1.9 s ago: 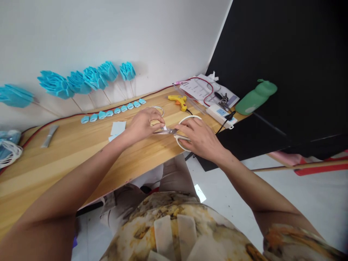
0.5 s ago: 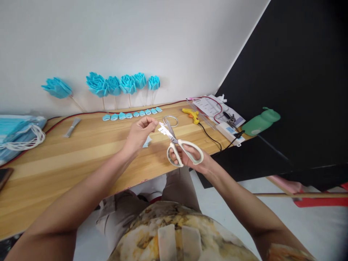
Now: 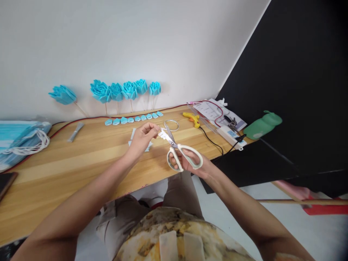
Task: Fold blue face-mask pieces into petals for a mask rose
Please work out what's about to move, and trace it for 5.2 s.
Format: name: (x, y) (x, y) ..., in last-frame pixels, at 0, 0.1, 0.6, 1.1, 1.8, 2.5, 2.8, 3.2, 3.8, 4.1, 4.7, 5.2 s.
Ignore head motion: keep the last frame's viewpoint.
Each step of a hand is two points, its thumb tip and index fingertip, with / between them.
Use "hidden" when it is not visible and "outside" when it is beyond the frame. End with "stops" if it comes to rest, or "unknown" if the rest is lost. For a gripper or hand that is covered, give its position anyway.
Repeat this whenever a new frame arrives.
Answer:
white-handled scissors: (177, 149) (178, 148) (171, 152) (174, 157) (179, 140) (179, 140) (179, 140) (179, 140) (182, 137) (196, 131) (196, 135) (180, 133)
left hand: (161, 128)/(158, 132) (162, 129)/(159, 132) (158, 133)/(155, 137) (157, 132)/(154, 135) (133, 133)/(138, 136) (132, 135)/(136, 139) (132, 134)/(136, 139) (133, 135)/(137, 139) (134, 135)/(138, 141) (163, 135)/(163, 138) (173, 126)/(173, 123) (138, 125)/(138, 126)
right hand: (181, 150)/(173, 151) (181, 150)/(173, 152) (186, 148)/(169, 152) (190, 155)/(172, 159) (188, 129)/(185, 126) (166, 124)/(165, 115) (177, 130)/(178, 123) (177, 149)/(179, 135) (185, 145)/(183, 132) (201, 137)/(198, 126) (197, 143)/(197, 132) (179, 139)/(178, 132)

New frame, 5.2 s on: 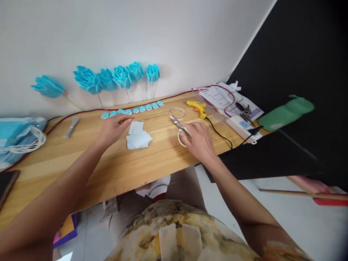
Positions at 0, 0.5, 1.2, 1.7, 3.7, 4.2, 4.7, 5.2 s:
single pale mask piece: (136, 128) (135, 129) (120, 131) (115, 126) (125, 159) (125, 161) (97, 139) (96, 138)
left hand: (133, 120)/(135, 120) (122, 127)/(126, 128) (126, 128)/(127, 127) (122, 124)/(123, 126) (132, 159)/(134, 163) (133, 162)/(135, 166) (108, 138)/(108, 136) (113, 123)/(111, 111)
right hand: (180, 133)/(179, 126) (140, 123)/(144, 122) (127, 123)/(119, 113) (128, 124)/(132, 125) (144, 133)/(142, 134) (145, 127)/(147, 130) (141, 134)/(143, 135) (141, 140)/(142, 135)

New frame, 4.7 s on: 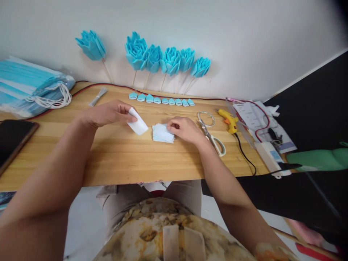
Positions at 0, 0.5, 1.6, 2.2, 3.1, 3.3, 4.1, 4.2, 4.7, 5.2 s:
stack of blue mask pieces: (163, 133) (163, 134) (163, 120) (159, 120) (155, 116) (159, 121) (165, 121) (166, 121) (170, 117) (163, 118)
left hand: (138, 122)/(137, 119) (145, 107)/(146, 93) (162, 126)/(159, 103) (161, 122)/(156, 113) (156, 119)/(155, 105) (159, 123)/(159, 109) (164, 124)/(161, 111) (164, 126)/(163, 111) (161, 118)/(166, 112) (163, 122)/(164, 116)
right hand: (168, 128)/(168, 130) (164, 133)/(165, 128) (164, 127)/(161, 109) (168, 120)/(162, 113) (165, 124)/(166, 103) (164, 127)/(162, 107) (170, 118)/(171, 119) (170, 117)/(171, 118) (173, 114)/(173, 114) (171, 116)/(166, 108)

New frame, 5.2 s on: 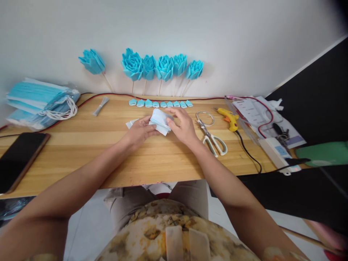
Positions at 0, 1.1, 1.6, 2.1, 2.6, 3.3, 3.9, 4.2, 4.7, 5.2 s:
left hand: (161, 125)/(162, 119) (158, 119)/(161, 122) (157, 120)/(159, 120) (159, 123)/(160, 122) (156, 120)/(157, 119) (159, 120)/(160, 115) (159, 120)/(162, 116) (154, 117)/(156, 120) (156, 118)/(158, 120) (160, 122)/(162, 119)
right hand: (168, 119)/(163, 112) (170, 116)/(167, 118) (170, 117)/(163, 114) (166, 123)/(159, 119) (160, 129)/(152, 127) (168, 119)/(165, 115) (165, 121)/(165, 122) (166, 123)/(165, 124) (166, 124)/(161, 119) (166, 121)/(164, 108)

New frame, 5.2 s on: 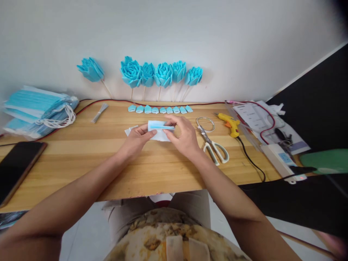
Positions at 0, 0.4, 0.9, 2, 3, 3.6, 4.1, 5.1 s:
stack of blue mask pieces: (160, 130) (162, 128) (166, 140) (161, 139) (162, 141) (164, 143) stops
left hand: (159, 132)/(161, 128) (159, 132)/(159, 126) (167, 145)/(165, 122) (162, 141)/(157, 146) (165, 143)/(160, 146) (161, 136)/(156, 144) (163, 135)/(159, 143) (163, 138)/(158, 146)
right hand: (165, 130)/(163, 116) (165, 128)/(164, 126) (166, 138)/(160, 133) (165, 138)/(163, 137) (169, 135)/(165, 139) (171, 136)/(167, 139) (170, 136)/(168, 138) (169, 134)/(167, 132)

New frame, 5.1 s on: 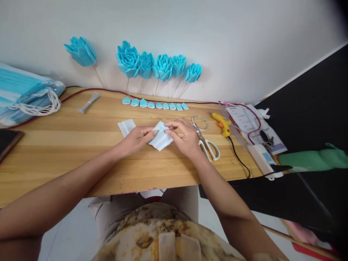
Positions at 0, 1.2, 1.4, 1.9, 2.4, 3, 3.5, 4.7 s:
stack of blue mask pieces: (162, 136) (159, 135) (160, 136) (160, 136) (159, 138) (154, 146) (159, 141) (162, 131)
left hand: (160, 132)/(154, 141) (158, 129)/(154, 138) (158, 129)/(153, 139) (159, 136)/(158, 137) (158, 139)/(158, 142) (153, 125)/(152, 133) (159, 136)/(153, 143) (162, 136)/(157, 142)
right hand: (166, 129)/(164, 127) (166, 130)/(166, 132) (167, 129)/(166, 131) (165, 130)/(165, 127) (161, 136)/(163, 132) (161, 142)/(162, 142) (164, 134)/(165, 134) (166, 127)/(171, 132)

